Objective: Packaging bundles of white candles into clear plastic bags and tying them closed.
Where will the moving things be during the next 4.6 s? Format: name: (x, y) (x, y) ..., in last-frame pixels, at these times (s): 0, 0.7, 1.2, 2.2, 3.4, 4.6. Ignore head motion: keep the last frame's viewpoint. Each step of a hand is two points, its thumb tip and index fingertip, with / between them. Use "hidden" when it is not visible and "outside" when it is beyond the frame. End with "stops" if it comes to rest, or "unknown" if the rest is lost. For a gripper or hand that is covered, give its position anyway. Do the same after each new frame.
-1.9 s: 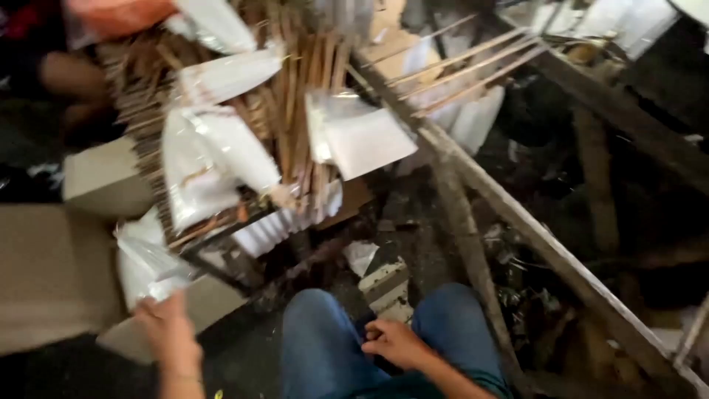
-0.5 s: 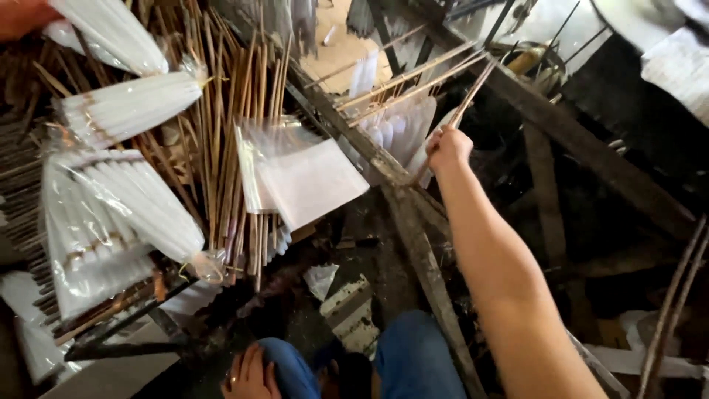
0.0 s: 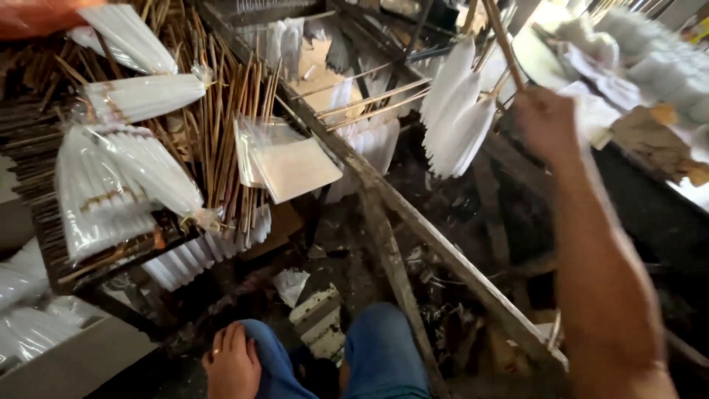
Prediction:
pair of thin bamboo sticks: (496, 28) (332, 207) (265, 273) (319, 388) stops
bundle of white candles: (445, 83) (302, 327) (216, 346) (280, 312) (350, 335) (347, 337)
bundle of white candles: (452, 113) (337, 336) (303, 312) hidden (298, 368) (298, 368)
bundle of white candles: (465, 139) (387, 365) (340, 323) hidden hidden (319, 370)
clear plastic bag: (260, 152) (260, 152) (260, 152) (260, 152) (249, 150) (185, 87)
left hand: (251, 339)/(244, 329) (324, 293)/(306, 275) (151, 300)/(169, 306) (240, 370)/(251, 376) (250, 162)/(251, 158) (168, 96)/(170, 111)
right hand: (519, 98)/(516, 98) (454, 293)/(451, 276) (391, 292)/(385, 281) (322, 336)/(274, 360) (368, 307)/(327, 315) (358, 306)/(323, 313)

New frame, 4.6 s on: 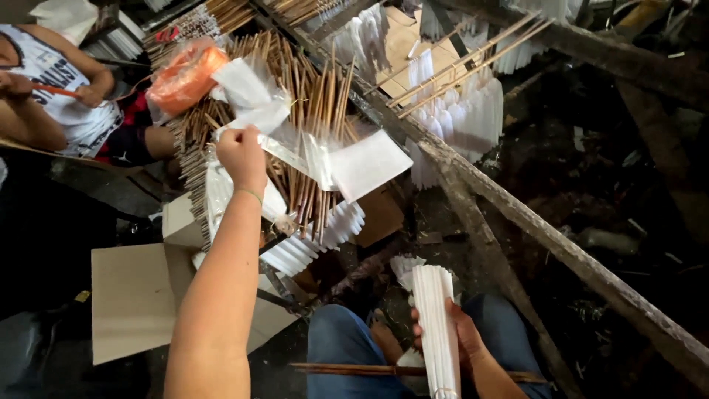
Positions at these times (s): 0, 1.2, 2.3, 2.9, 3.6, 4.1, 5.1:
bundle of white candles: (438, 329) (419, 332) (421, 345) (420, 347) (426, 349) (422, 378) (429, 391)
clear plastic bag: (260, 116) (346, 332) (357, 329) (369, 326) (363, 300) (371, 284) (364, 299)
left hand: (250, 127)/(252, 140) (364, 303)/(371, 306) (344, 322)/(327, 323) (367, 315)/(362, 322) (352, 325)/(357, 295) (375, 323)/(374, 301) (381, 349)/(397, 319)
right hand: (449, 298)/(415, 303) (440, 324)/(401, 279) (442, 313)/(398, 313) (440, 314)/(395, 314) (437, 306)/(390, 332) (425, 335)/(388, 360) (399, 359)/(401, 350)

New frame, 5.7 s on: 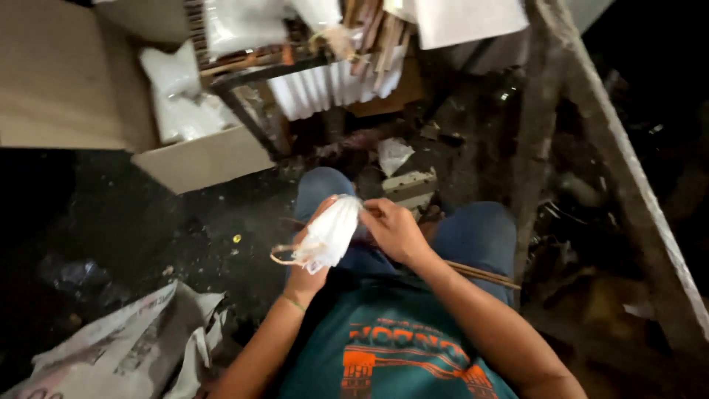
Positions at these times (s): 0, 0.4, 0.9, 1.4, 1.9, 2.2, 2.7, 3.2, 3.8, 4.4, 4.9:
bundle of white candles: (331, 233) (333, 217) (332, 191) (337, 179) (307, 188) (310, 195) (312, 250) (309, 183) (327, 197) (326, 202) (325, 205)
clear plastic bag: (343, 218) (336, 214) (332, 187) (336, 172) (309, 184) (309, 191) (305, 239) (309, 175) (326, 194) (326, 202) (326, 207)
left hand: (340, 242)/(328, 199) (332, 225)/(325, 184) (315, 213)/(315, 153) (341, 210)/(280, 144) (335, 203)/(323, 172) (343, 217)/(325, 166) (235, 165)/(334, 153) (333, 216)/(323, 194) (338, 193)/(329, 163) (331, 171)/(336, 178) (351, 221)/(354, 223)
right hand: (362, 213)/(365, 205) (363, 193)/(348, 181) (364, 165)/(360, 143) (328, 201)/(346, 164) (323, 221)/(321, 140) (326, 195)/(323, 189) (350, 281)/(335, 255) (322, 230)/(318, 198) (339, 191)/(328, 171) (342, 179)/(344, 176) (349, 272)/(347, 270)

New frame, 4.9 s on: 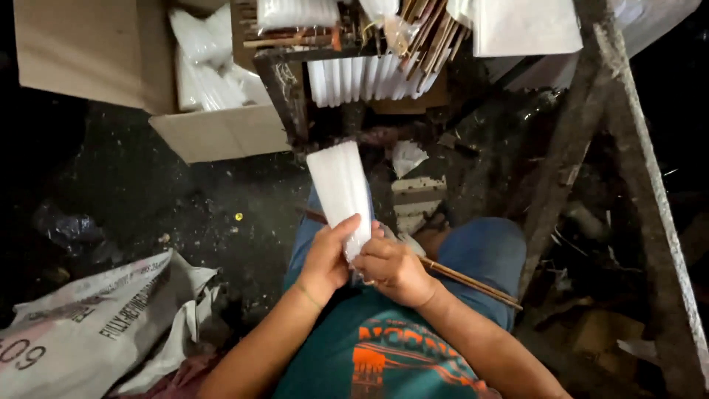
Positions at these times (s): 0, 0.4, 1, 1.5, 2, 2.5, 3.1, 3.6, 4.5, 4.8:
bundle of white candles: (342, 197) (337, 186) (332, 176) (370, 148) (361, 156) (366, 155) (372, 154) (378, 185) (358, 234) (354, 229)
clear plastic bag: (342, 199) (339, 190) (331, 177) (370, 149) (360, 157) (365, 156) (371, 155) (378, 185) (358, 234) (354, 229)
left hand: (365, 217)/(365, 220) (348, 214)/(350, 216) (331, 230)/(336, 246) (363, 169)/(357, 194) (340, 185)/(344, 204) (372, 156)/(351, 168) (349, 180)/(347, 202) (360, 201)/(353, 223) (338, 258)/(330, 267) (320, 245)/(309, 263)
right hand: (358, 268)/(356, 266) (352, 252)/(357, 253) (377, 241)/(383, 244) (419, 251)/(430, 258) (401, 197)/(398, 199) (391, 181)/(390, 182) (423, 141)/(418, 144) (421, 220)/(417, 210) (325, 229)/(327, 223) (298, 230)/(298, 226)

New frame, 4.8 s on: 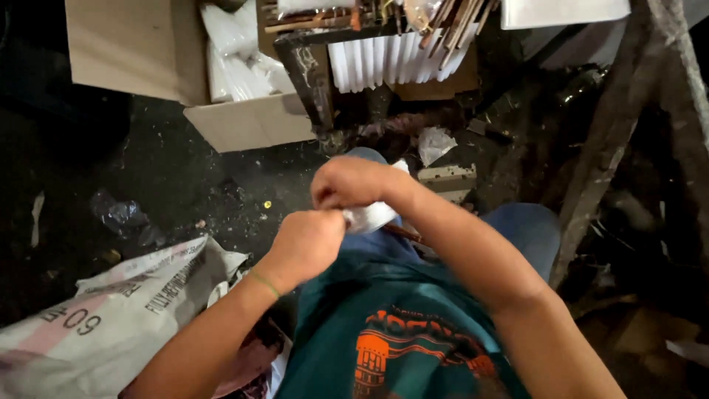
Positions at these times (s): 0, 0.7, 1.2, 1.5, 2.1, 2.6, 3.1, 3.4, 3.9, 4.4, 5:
bundle of white candles: (371, 213) (383, 197) (374, 214) (359, 199) (352, 204) (349, 183) (343, 215) (347, 207) (353, 202) (354, 202) (349, 207)
clear plastic bag: (371, 213) (383, 197) (374, 214) (359, 199) (353, 207) (349, 183) (344, 221) (348, 212) (354, 205) (355, 204) (349, 211)
thin yellowish tie string: hidden hidden hidden (357, 235) (358, 229) (367, 177) (351, 182) (354, 184) (334, 202) (341, 204) (362, 169)
left hand: (338, 228)/(327, 245) (357, 228)/(353, 230) (351, 219)/(339, 226) (339, 199)/(337, 209) (359, 250)/(365, 254) (357, 212)/(360, 230) (346, 165)/(354, 174) (339, 131)/(343, 147) (320, 199)/(333, 210) (331, 206)/(339, 207) (365, 162)/(360, 171)
right hand: (317, 213)/(317, 209) (366, 210)/(363, 212) (320, 183)/(318, 173) (355, 221)/(351, 213) (374, 181)/(380, 189) (369, 161)/(368, 166) (347, 190)/(354, 192) (351, 179)/(359, 185) (367, 169)/(372, 174) (370, 168)/(375, 173) (356, 182)/(363, 184)

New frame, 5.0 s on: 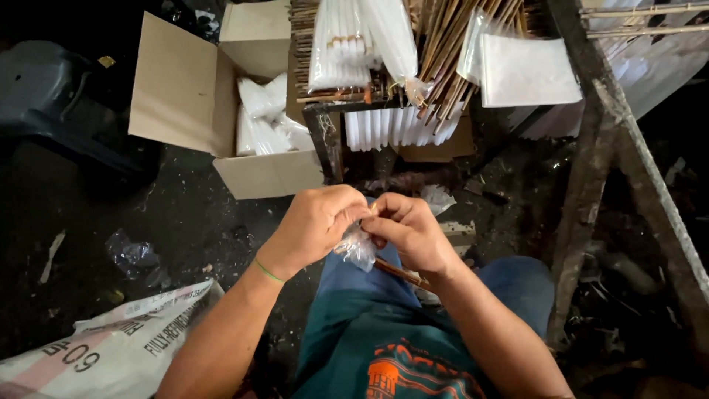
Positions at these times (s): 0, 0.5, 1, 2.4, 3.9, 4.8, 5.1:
bundle of white candles: (357, 244) (362, 242) (374, 232) (371, 249) (365, 236) (347, 253) (279, 190)
clear plastic bag: (357, 247) (362, 248) (374, 234) (368, 253) (366, 239) (346, 250) (279, 188)
thin yellowish tie string: (369, 212) (368, 212) (380, 221) hidden (373, 236) (338, 186) hidden
left hand: (372, 205)/(367, 213) (356, 221)/(366, 225) (375, 224)/(381, 230) (374, 226)/(379, 232) (352, 218)/(353, 227) (350, 283)/(345, 265) (287, 197)/(277, 195)
right hand: (363, 224)/(369, 226) (379, 234)/(374, 241) (386, 224)/(385, 228) (381, 249)/(372, 247) (383, 237)/(374, 247) (336, 231)/(348, 203) (406, 266)/(415, 244)

